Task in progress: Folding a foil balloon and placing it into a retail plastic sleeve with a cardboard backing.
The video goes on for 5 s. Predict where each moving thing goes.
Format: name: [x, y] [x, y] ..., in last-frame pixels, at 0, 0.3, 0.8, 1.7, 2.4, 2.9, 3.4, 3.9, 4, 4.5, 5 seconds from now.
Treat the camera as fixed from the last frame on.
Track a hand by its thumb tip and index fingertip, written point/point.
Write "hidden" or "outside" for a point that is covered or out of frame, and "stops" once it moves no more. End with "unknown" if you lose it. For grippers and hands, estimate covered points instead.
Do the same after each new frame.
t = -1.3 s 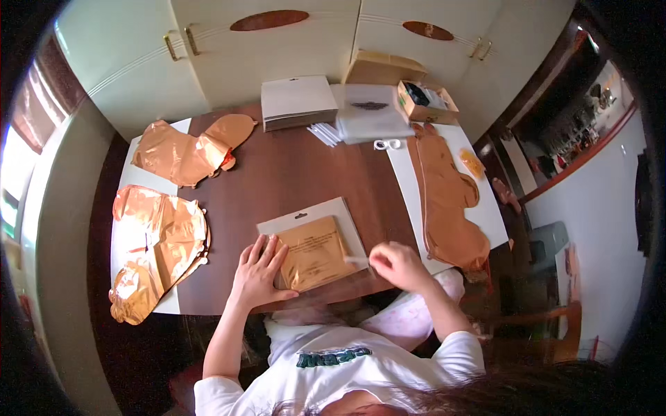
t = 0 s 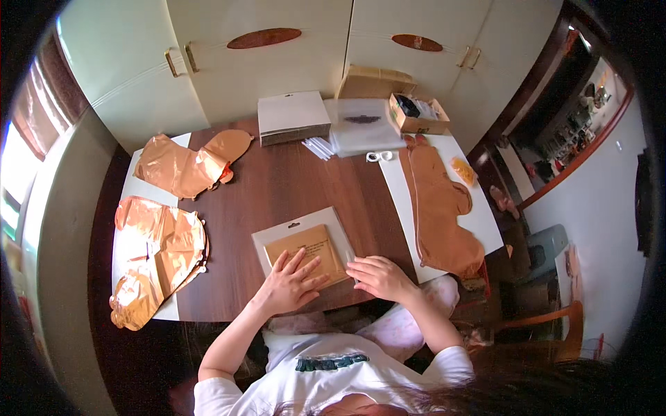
clear retail sleeve with cardboard backing and folded gold balloon: [303, 252] [305, 251] [307, 257] [310, 254] [311, 255] [311, 254] [311, 256] [314, 263] [313, 263] [312, 264] [312, 273]
right hand: [354, 288]/[348, 270] [356, 279]/[351, 272] [335, 299]/[329, 293] [297, 318]/[294, 310] [293, 318]/[294, 315] [288, 315]/[291, 309] [375, 283]/[371, 286] [382, 292]/[381, 284] [369, 293]/[366, 286] [364, 290]/[362, 284] [370, 309]/[366, 294]

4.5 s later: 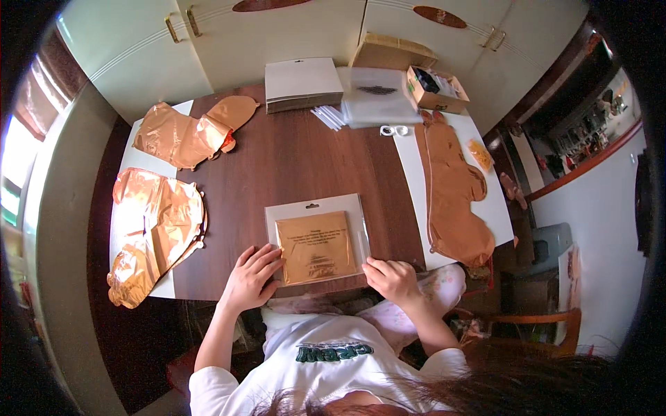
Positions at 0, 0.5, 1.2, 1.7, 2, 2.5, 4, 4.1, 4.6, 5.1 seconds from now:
clear retail sleeve with cardboard backing and folded gold balloon: [316, 241] [315, 251] [314, 251] [315, 250] [315, 247] [312, 241] [315, 231] [320, 239] [324, 242] [337, 252]
left hand: [276, 283]/[282, 260] [279, 310]/[283, 289] [273, 293]/[272, 292] [272, 285]/[273, 285] [271, 285]/[269, 278] [320, 303]/[314, 272] [266, 268]/[256, 241] [275, 259]/[259, 224] [286, 247]/[286, 234] [295, 242]/[295, 239]
right hand: [369, 273]/[367, 266] [373, 292]/[371, 277] [367, 279]/[373, 281] [367, 274]/[373, 276] [364, 277]/[363, 271] [356, 281]/[343, 273] [362, 262]/[380, 238] [357, 256]/[370, 232] [354, 250]/[358, 232] [374, 247]/[372, 248]

